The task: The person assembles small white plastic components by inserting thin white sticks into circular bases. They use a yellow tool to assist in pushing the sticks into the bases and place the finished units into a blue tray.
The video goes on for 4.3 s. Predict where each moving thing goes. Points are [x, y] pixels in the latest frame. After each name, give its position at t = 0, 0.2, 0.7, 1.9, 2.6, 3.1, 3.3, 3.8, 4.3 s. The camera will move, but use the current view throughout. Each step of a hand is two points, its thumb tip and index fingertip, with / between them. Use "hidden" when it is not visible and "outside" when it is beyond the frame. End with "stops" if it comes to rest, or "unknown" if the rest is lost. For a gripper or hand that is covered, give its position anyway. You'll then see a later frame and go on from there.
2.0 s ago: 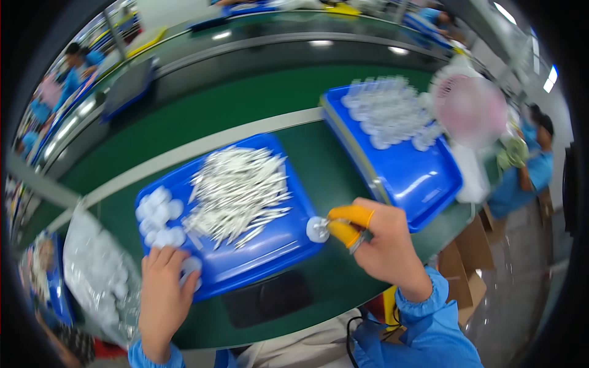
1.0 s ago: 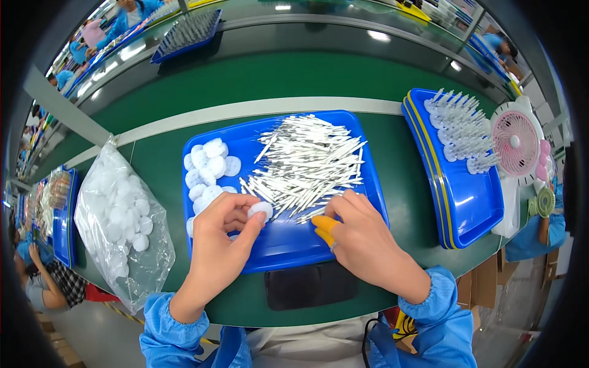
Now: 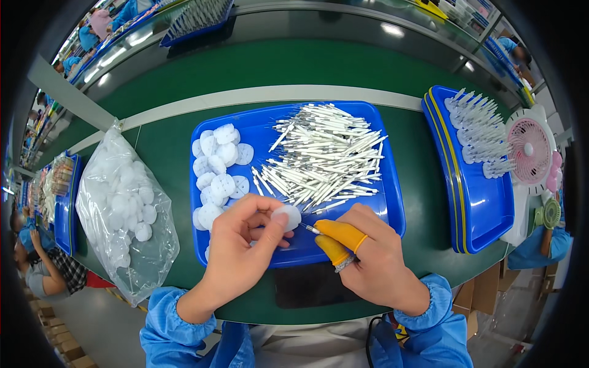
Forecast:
white round plastic base: [286, 217] [293, 220] [297, 224] [295, 225] [293, 224] [296, 226] [298, 229] [288, 216] [297, 226]
thin white stick: [312, 229] [309, 229] [306, 231] [310, 251] [316, 247] [310, 243] [307, 242] [301, 238] [311, 254]
thin white stick: hidden hidden hidden [310, 233] [310, 231] [305, 231] [306, 234] [306, 237] [317, 251]
left hand: [286, 221]/[288, 213] [292, 228]/[290, 217] [294, 235]/[293, 224] [291, 234]/[294, 220] [291, 232]/[284, 223] [295, 237]/[293, 225] [297, 241]/[295, 229] [282, 225]/[282, 216] [292, 235]/[294, 223]
right hand: [331, 261]/[324, 236] [334, 258]/[322, 232] [326, 259]/[314, 234] [338, 260]/[324, 238] [337, 260]/[323, 234] [327, 261]/[315, 236] [325, 261]/[315, 238] [350, 210]/[351, 209] [343, 263]/[327, 241]

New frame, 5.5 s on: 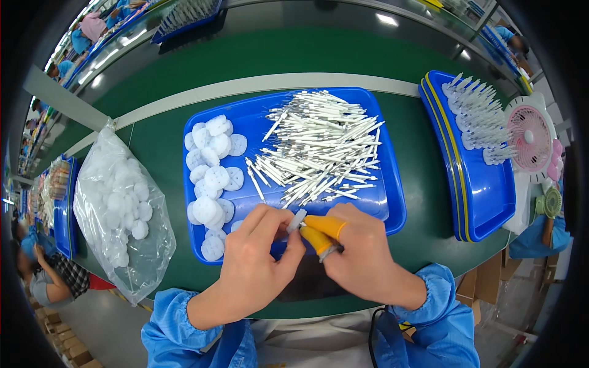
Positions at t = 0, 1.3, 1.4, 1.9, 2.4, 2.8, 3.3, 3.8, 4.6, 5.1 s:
white round plastic base: [296, 221] [277, 203] [275, 202] [277, 203] [292, 216] [290, 213] [294, 218] [298, 206] [301, 212] [307, 219]
thin white stick: hidden [293, 233] [289, 235] [291, 234] [302, 248] hidden hidden hidden hidden hidden
thin white stick: hidden [300, 228] [298, 228] [299, 229] [310, 242] hidden hidden hidden hidden hidden
thin white stick: [304, 224] [304, 220] [303, 221] [305, 222] [317, 239] hidden hidden hidden hidden hidden
thin white stick: hidden hidden hidden [331, 206] [311, 226] [309, 216] [303, 223] hidden hidden hidden
left hand: [294, 233]/[293, 219] [277, 213]/[268, 210] [276, 210]/[268, 206] [275, 212]/[270, 207] [287, 226]/[289, 216] [288, 225]/[283, 215] [290, 230]/[287, 219] [300, 230]/[289, 192] [301, 237]/[294, 191] [306, 243]/[299, 197]
right hand: [324, 250]/[313, 230] [341, 212]/[337, 207] [346, 213]/[341, 208] [361, 218]/[353, 207] [340, 251]/[314, 221] [340, 242]/[326, 223] [328, 254]/[317, 233] [342, 237]/[326, 208] [347, 256]/[324, 226] [348, 245]/[326, 216]

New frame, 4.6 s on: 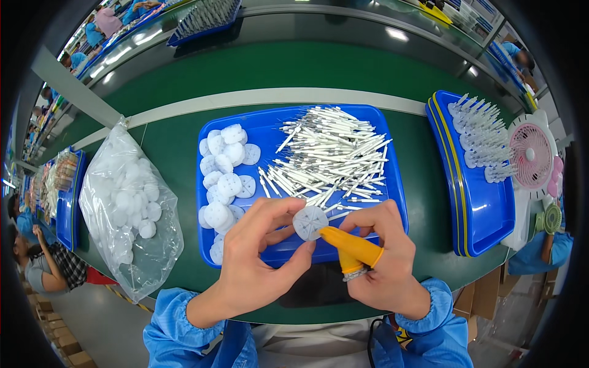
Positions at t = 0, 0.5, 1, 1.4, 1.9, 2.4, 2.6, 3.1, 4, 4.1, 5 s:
white round plastic base: [310, 223] [317, 229] [317, 230] [320, 235] [321, 234] [318, 232] [318, 228] [316, 232] [321, 232] [318, 231] [484, 182]
left hand: [309, 246]/[305, 203] [313, 252]/[309, 208] [313, 253]/[311, 209] [312, 259]/[316, 213] [316, 257]/[318, 212] [316, 254]/[315, 209] [315, 255]/[315, 210] [315, 253]/[314, 207] [314, 252]/[312, 208] [312, 252]/[310, 207] [312, 259]/[313, 220]
right hand: [351, 266]/[331, 237] [352, 255]/[333, 227] [356, 259]/[341, 235] [350, 261]/[327, 235] [348, 258]/[330, 235] [350, 268]/[330, 239] [344, 269]/[325, 244] [350, 261]/[338, 241] [355, 262]/[342, 234] [356, 263]/[339, 235] [494, 185]/[494, 176]

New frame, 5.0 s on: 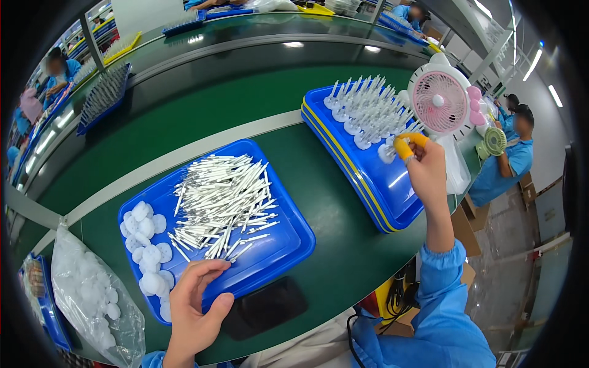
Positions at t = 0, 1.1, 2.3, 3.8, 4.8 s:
white round plastic base: [387, 153] [369, 152] stops
white round plastic base: hidden [188, 294] [216, 264] stops
thin white stick: hidden [241, 261] [230, 265] [236, 280] [238, 271]
blue tray of sticks and bases: [216, 228] [216, 228] [211, 224] [204, 228] [204, 228]
left hand: [232, 295]/[221, 262] [193, 298]/[188, 283] [215, 270]/[213, 262] stops
right hand: [399, 150]/[397, 142] [259, 268]/[247, 259] [260, 284]/[243, 267] [253, 279]/[237, 267] [259, 270]/[234, 260]

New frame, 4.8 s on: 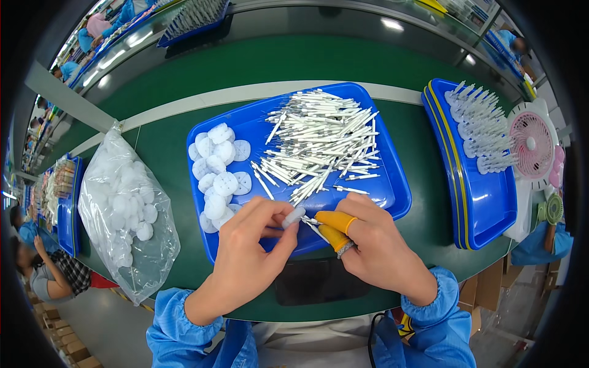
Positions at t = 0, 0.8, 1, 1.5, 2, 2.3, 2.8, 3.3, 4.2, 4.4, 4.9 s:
thin white stick: [318, 232] [314, 230] [313, 230] [310, 247] [309, 245] [307, 243] [306, 241] [308, 250] hidden hidden hidden
thin white stick: [312, 221] [305, 227] [315, 226] [318, 246] [316, 241] [316, 238] [314, 233] [315, 245] hidden hidden hidden
thin white stick: [352, 190] [352, 190] [343, 188] [311, 229] [312, 222] [307, 230] [316, 231] [323, 238] hidden hidden hidden
thin white stick: hidden hidden hidden hidden hidden hidden [358, 177] [316, 222] [307, 226] [306, 228] hidden
left hand: [290, 227]/[291, 216] [298, 237]/[296, 223] [289, 221]/[287, 209] [294, 227]/[295, 213] [296, 231]/[292, 221] [297, 235]/[295, 224] [289, 221]/[288, 210] [294, 227]/[289, 214] [298, 231]/[294, 219] [299, 237]/[295, 224] [307, 237]/[299, 198]
right hand: [339, 237]/[321, 219] [322, 254]/[317, 238] [353, 208]/[349, 196] [343, 257]/[323, 233] [340, 250]/[324, 227] [331, 259]/[321, 235] [378, 194]/[376, 180] [346, 252]/[323, 223] [333, 256]/[320, 233] [329, 253]/[318, 235] [343, 248]/[323, 220]

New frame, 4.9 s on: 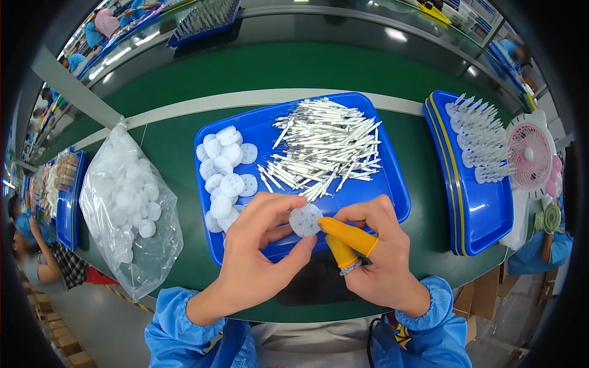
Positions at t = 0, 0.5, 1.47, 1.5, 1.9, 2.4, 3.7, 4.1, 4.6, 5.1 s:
white round plastic base: [306, 220] [308, 222] [311, 228] [311, 228] [318, 234] [320, 236] [317, 228] [415, 219] [474, 185] hidden
left hand: [311, 239]/[306, 201] [309, 243]/[307, 203] [313, 247]/[310, 203] [313, 247]/[310, 202] [318, 253]/[319, 207] [317, 253]/[318, 207] [317, 250]/[314, 202] [300, 243]/[291, 229] [284, 216]/[277, 226] [242, 186]/[235, 199]
right hand: [345, 251]/[327, 222] [347, 261]/[326, 232] [355, 255]/[338, 229] [356, 255]/[339, 230] [350, 258]/[326, 230] [354, 256]/[330, 230] [359, 251]/[343, 227] [430, 222]/[434, 207] [480, 175]/[475, 169] [363, 213]/[358, 202]

